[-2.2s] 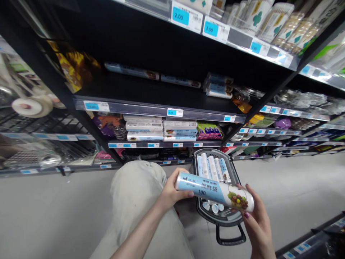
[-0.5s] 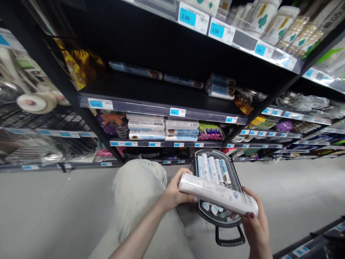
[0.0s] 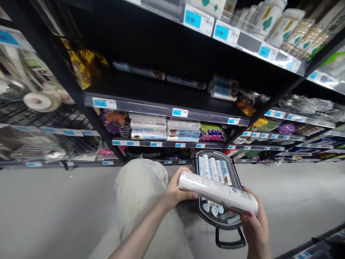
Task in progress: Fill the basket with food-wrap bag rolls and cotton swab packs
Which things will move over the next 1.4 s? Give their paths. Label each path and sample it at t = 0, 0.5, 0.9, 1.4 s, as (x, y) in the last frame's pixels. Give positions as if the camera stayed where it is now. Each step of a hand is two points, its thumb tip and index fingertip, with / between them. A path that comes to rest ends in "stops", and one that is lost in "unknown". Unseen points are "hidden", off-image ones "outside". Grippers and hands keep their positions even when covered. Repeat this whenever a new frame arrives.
right hand: (249, 206)/(243, 190) (250, 204)/(240, 190) (252, 207)/(243, 192) (251, 213)/(247, 193)

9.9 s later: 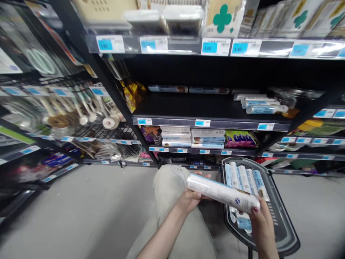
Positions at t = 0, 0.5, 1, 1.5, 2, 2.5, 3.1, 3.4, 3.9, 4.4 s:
blue and white food-wrap bag roll: (223, 193) (224, 184) (234, 192) (238, 201) (239, 204) (237, 207) (237, 205) stops
left hand: (201, 196)/(200, 172) (200, 182)/(204, 171) (208, 188)/(213, 174) (209, 197)/(213, 181) (214, 195)/(215, 185) (216, 192)/(215, 188) (217, 189)/(217, 186) (216, 187)/(218, 188) (217, 191)/(215, 185) (218, 198)/(216, 186)
right hand: (253, 204)/(248, 197) (249, 196)/(248, 186) (263, 211)/(263, 198) (270, 219)/(268, 205) (272, 218)/(268, 211) (273, 220)/(267, 217) (269, 216)/(264, 220) (268, 216)/(263, 220) (269, 224)/(267, 209) (271, 224)/(269, 210)

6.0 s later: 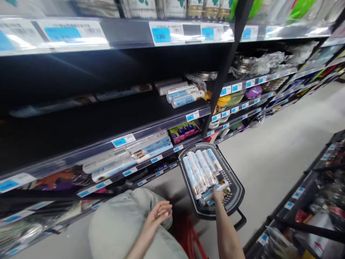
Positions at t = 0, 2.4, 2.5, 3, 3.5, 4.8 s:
blue and white food-wrap bag roll: (215, 190) hidden hidden (155, 255) stops
blue and white food-wrap bag roll: (187, 99) (144, 232) (144, 228) (161, 217) (177, 210) (176, 212)
left hand: (168, 212)/(168, 205) outside/(150, 235) outside/(146, 229) outside/(140, 214) (128, 245)/(135, 214) (129, 237)/(138, 214)
right hand: (214, 183)/(215, 184) outside/(116, 232) (148, 245)/(145, 212) (180, 227)/(182, 203) (198, 222)/(201, 198) (198, 221)/(199, 197)

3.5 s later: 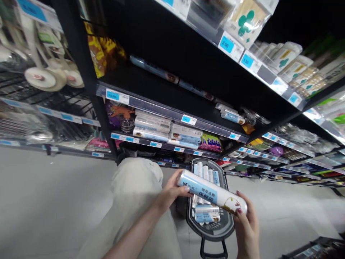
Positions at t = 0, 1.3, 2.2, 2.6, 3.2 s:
blue and white food-wrap bag roll: (212, 192) (210, 193) (213, 198) (212, 199) (211, 200)
left hand: (189, 188)/(187, 173) (190, 183)/(187, 175) (191, 185)/(187, 183) stops
right hand: (238, 207)/(238, 194) (239, 207)/(236, 193) (243, 213)/(239, 199) (241, 211)/(235, 201) (242, 210)/(230, 206)

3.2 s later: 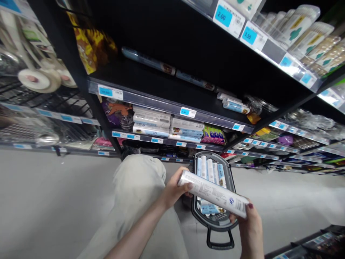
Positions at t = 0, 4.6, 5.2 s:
blue and white food-wrap bag roll: (236, 106) (197, 180) (196, 181)
right hand: (247, 203)/(234, 199) (203, 195)/(198, 167) (208, 196)/(214, 182)

